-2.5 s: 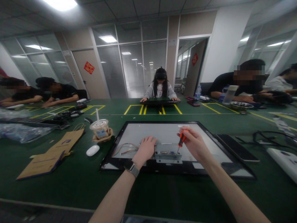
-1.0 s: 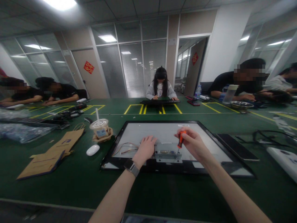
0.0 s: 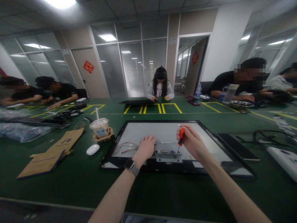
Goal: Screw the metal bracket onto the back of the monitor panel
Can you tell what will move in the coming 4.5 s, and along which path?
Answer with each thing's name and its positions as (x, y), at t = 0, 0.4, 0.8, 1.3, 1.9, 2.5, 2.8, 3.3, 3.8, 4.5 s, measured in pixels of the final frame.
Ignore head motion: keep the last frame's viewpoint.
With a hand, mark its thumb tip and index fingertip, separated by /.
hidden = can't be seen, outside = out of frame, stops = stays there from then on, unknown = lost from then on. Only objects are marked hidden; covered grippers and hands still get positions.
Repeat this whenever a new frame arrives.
right hand: (184, 129)/(181, 128) (183, 130)/(182, 132) (186, 128)/(184, 129) (184, 130)/(184, 131) (184, 129)/(182, 129) (185, 129)/(180, 131) (184, 131)/(183, 132) (184, 129)/(180, 134) (182, 132)/(177, 138) (180, 132)/(182, 132)

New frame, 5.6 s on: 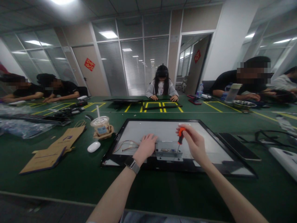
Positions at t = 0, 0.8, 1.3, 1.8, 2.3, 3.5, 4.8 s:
right hand: (184, 132)/(179, 127) (181, 133)/(179, 131) (184, 132)/(179, 129) (184, 133)/(177, 130) (181, 134)/(178, 133) (182, 134)/(179, 135) (186, 130)/(180, 131)

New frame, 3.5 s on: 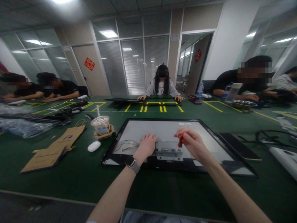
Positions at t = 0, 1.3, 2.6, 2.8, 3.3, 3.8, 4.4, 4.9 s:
right hand: (182, 134)/(180, 135) (186, 130)/(181, 130) (181, 134)/(179, 131) (182, 132)/(177, 131) (185, 130)/(182, 130) (184, 131)/(180, 130) (186, 129)/(182, 128) (186, 131)/(183, 132)

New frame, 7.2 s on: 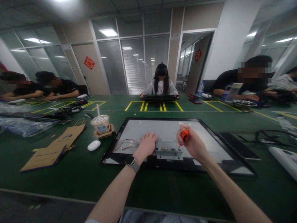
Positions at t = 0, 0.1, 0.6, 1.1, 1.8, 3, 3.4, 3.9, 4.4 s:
right hand: (187, 127)/(183, 131) (187, 128)/(183, 132) (186, 128)/(183, 136) (186, 130)/(182, 137) (186, 131)/(183, 137) (186, 130)/(184, 141) (187, 131)/(187, 139) (187, 131)/(187, 142) (186, 130)/(185, 137)

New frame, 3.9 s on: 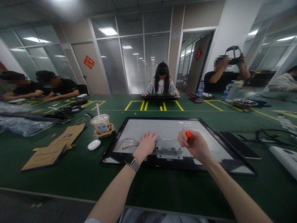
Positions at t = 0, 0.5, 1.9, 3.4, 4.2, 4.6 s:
right hand: (187, 130)/(187, 141) (186, 129)/(185, 136) (189, 127)/(186, 136) (187, 127)/(184, 136) (187, 128)/(185, 135) (189, 124)/(182, 135)

